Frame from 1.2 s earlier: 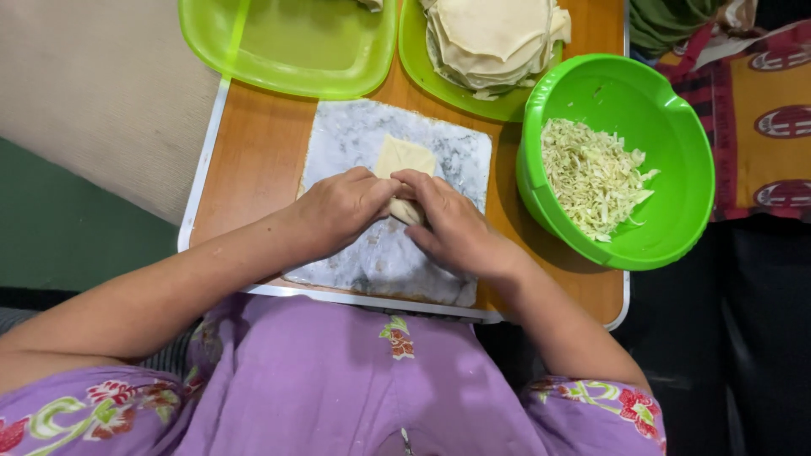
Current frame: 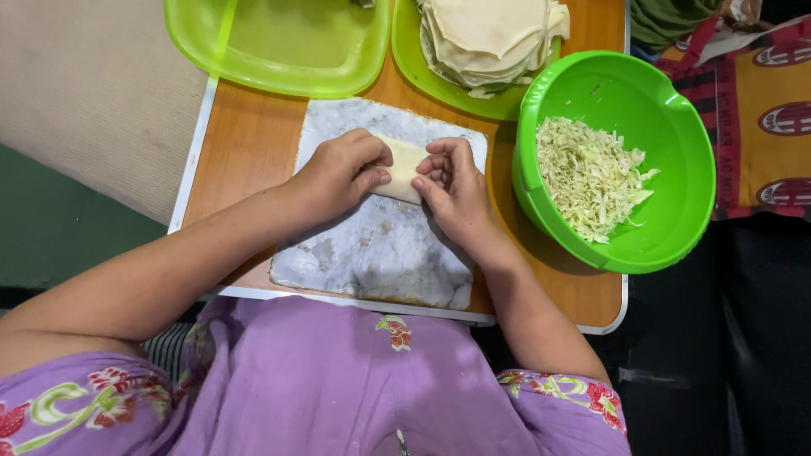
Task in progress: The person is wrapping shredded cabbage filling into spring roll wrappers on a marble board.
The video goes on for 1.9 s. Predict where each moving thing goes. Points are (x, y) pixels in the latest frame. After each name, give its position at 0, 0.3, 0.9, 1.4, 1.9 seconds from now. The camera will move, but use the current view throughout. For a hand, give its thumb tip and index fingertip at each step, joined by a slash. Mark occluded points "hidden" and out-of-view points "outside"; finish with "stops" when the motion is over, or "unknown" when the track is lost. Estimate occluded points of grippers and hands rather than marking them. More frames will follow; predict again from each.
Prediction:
pale spring roll wrapper with cabbage filling: (402, 172) (400, 172) (403, 164) (400, 161) (390, 191)
left hand: (385, 179)/(385, 164) (389, 174)/(385, 166) (382, 190)/(391, 172) (375, 187)/(392, 159) (363, 216)/(378, 198)
right hand: (416, 180)/(430, 151) (418, 175)/(429, 150) (403, 200)/(406, 187) (407, 187)/(406, 165) (403, 223)/(395, 206)

